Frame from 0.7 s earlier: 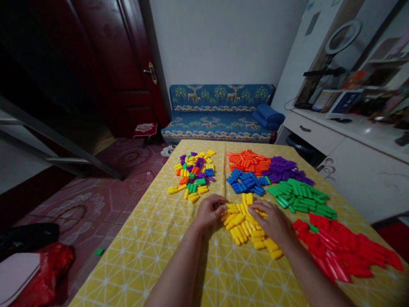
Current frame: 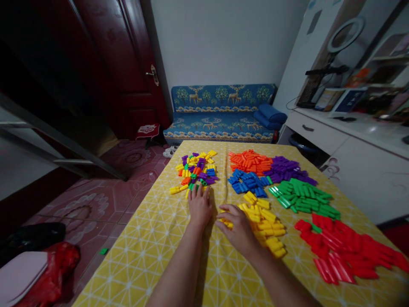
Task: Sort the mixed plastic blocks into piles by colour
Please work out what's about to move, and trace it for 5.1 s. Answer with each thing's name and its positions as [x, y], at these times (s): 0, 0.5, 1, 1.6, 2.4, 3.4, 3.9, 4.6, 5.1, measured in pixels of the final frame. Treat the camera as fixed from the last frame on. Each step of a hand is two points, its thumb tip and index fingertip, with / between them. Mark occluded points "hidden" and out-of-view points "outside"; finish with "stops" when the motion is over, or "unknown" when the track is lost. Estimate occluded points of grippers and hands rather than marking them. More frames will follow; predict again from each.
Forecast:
pile of yellow blocks: [258, 222] [261, 223] [252, 221] [249, 223] [253, 223] stops
yellow block: [205, 189] [218, 198] [225, 209] [224, 209] hidden hidden hidden hidden hidden
green block: [192, 186] [192, 186] [192, 186] [192, 186] hidden [234, 210] [254, 209] [257, 210] [258, 208]
green block: [202, 182] [202, 182] [202, 182] [202, 182] [202, 182] [202, 182] [202, 182] [209, 189] [246, 209]
left hand: [207, 199]/[210, 186] [214, 196]/[219, 195] [222, 202]/[225, 193] [213, 195]/[219, 193] [199, 193]/[199, 186] [200, 190]/[205, 191] [202, 188]/[204, 184] [208, 193]/[209, 186] [241, 215]/[239, 211]
right hand: [219, 219]/[217, 217] [229, 215]/[229, 199] [247, 206]/[241, 202] [254, 209]/[248, 205] [237, 211]/[235, 211] [240, 208]/[236, 205] [258, 203]/[255, 204] [251, 204]/[248, 204] [238, 211]/[234, 206]

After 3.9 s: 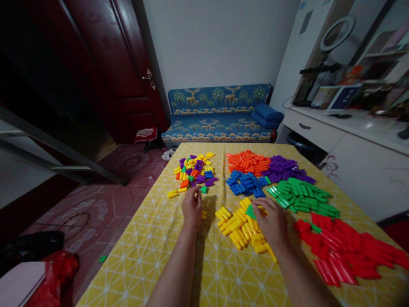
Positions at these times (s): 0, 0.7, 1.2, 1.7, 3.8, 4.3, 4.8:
yellow block: [204, 215] [204, 215] [204, 215] [204, 215] [220, 243] stops
green block: [252, 211] [255, 212] [255, 210] [255, 210] [299, 203] hidden hidden
green block: [204, 189] [205, 193] [239, 214] [310, 205] hidden hidden hidden
left hand: [200, 192]/[202, 187] [206, 196]/[206, 189] [238, 218]/[237, 214] [199, 196]/[197, 198] [231, 214]/[231, 206] [192, 194]/[183, 183] [187, 194]/[187, 187]
right hand: [256, 205]/[254, 205] [249, 206]/[246, 206] [236, 214]/[231, 209] [299, 197]/[315, 192] [292, 198]/[296, 191] [235, 213]/[230, 212] [234, 214]/[229, 213]

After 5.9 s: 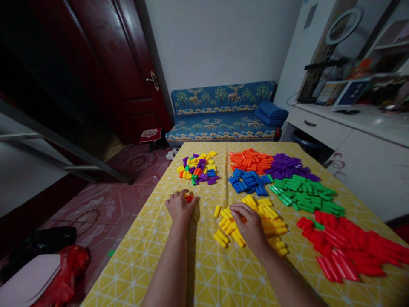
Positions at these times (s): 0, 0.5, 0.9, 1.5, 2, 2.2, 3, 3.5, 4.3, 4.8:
yellow block: hidden [183, 194] [175, 204] [175, 204] [178, 196] [181, 197] [203, 204] [194, 196] [228, 209] hidden
orange block: [189, 199] [188, 195] [201, 199] [222, 187] hidden hidden hidden hidden hidden hidden
left hand: [196, 197]/[188, 192] [193, 189]/[186, 188] [208, 194]/[202, 195] [210, 198]/[206, 187] [190, 197]/[187, 189] [189, 197]/[192, 192] [202, 189]/[209, 188] [191, 197]/[193, 186] [229, 214]/[228, 217] [245, 226]/[239, 199]
right hand: [235, 211]/[230, 211] [235, 212]/[229, 211] [228, 209]/[222, 206] [224, 187]/[223, 186] [235, 186]/[236, 179] [227, 204]/[225, 198] [248, 199]/[245, 197] [264, 198]/[262, 200] [233, 207]/[228, 202] [247, 206]/[245, 202]

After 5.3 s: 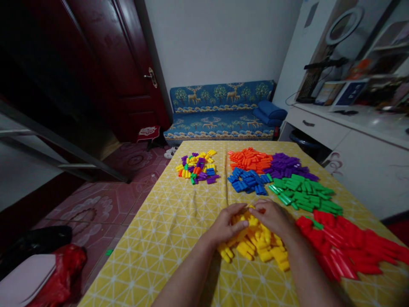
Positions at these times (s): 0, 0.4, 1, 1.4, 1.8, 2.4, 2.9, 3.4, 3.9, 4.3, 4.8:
blue block: [210, 171] [210, 171] [210, 180] [202, 195] [216, 198] [236, 198] [250, 173] hidden hidden hidden hidden
green block: [193, 180] [193, 180] [193, 180] [193, 180] [193, 180] [193, 180] [193, 180] [193, 180] [195, 184] [194, 184] [231, 206]
left hand: [249, 223]/[248, 205] [216, 186]/[217, 176] [215, 187]/[217, 182] [204, 198]/[207, 194] [212, 196]/[217, 194] [216, 198]/[216, 187] [200, 195]/[203, 189] [203, 193]/[199, 180] [201, 192]/[202, 187] [199, 189]/[201, 185] [232, 211]/[228, 199]

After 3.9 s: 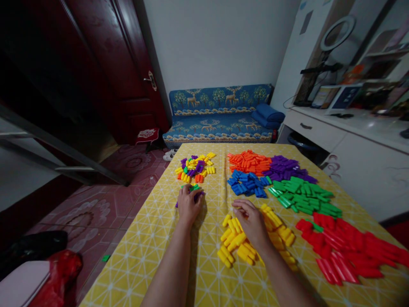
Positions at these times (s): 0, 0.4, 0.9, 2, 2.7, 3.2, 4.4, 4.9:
green block: [195, 188] [194, 187] [231, 210] [299, 198] hidden hidden hidden hidden
purple block: [197, 197] [197, 197] [197, 197] [200, 197] [202, 195] [236, 208] hidden hidden
left hand: [201, 195]/[202, 190] [199, 192]/[201, 188] [232, 214]/[228, 203] [204, 198]/[205, 190] [207, 200]/[208, 195] [228, 210]/[231, 211] [214, 202]/[212, 190] [213, 198]/[218, 205]
right hand: [236, 209]/[232, 206] [235, 209]/[231, 208] [235, 209]/[231, 204] [289, 196]/[299, 190] [246, 204]/[240, 201] [232, 211]/[228, 202] unknown

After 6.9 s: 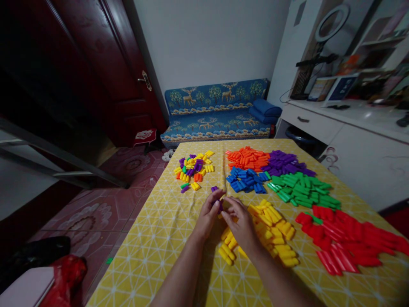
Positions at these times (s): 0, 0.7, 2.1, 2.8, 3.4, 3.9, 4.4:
purple block: [219, 206] [225, 208] [225, 202] [278, 168] hidden hidden hidden
left hand: [220, 202]/[223, 192] [222, 203]/[222, 191] [222, 201]/[219, 198] [221, 199]/[220, 199] [206, 189]/[201, 178] [217, 175]/[216, 167] [211, 186]/[211, 180]
right hand: [226, 212]/[223, 198] [229, 208]/[227, 202] [224, 206]/[220, 200] [270, 169]/[275, 164] [223, 209]/[217, 209] [222, 212]/[216, 212] [222, 213]/[216, 214]

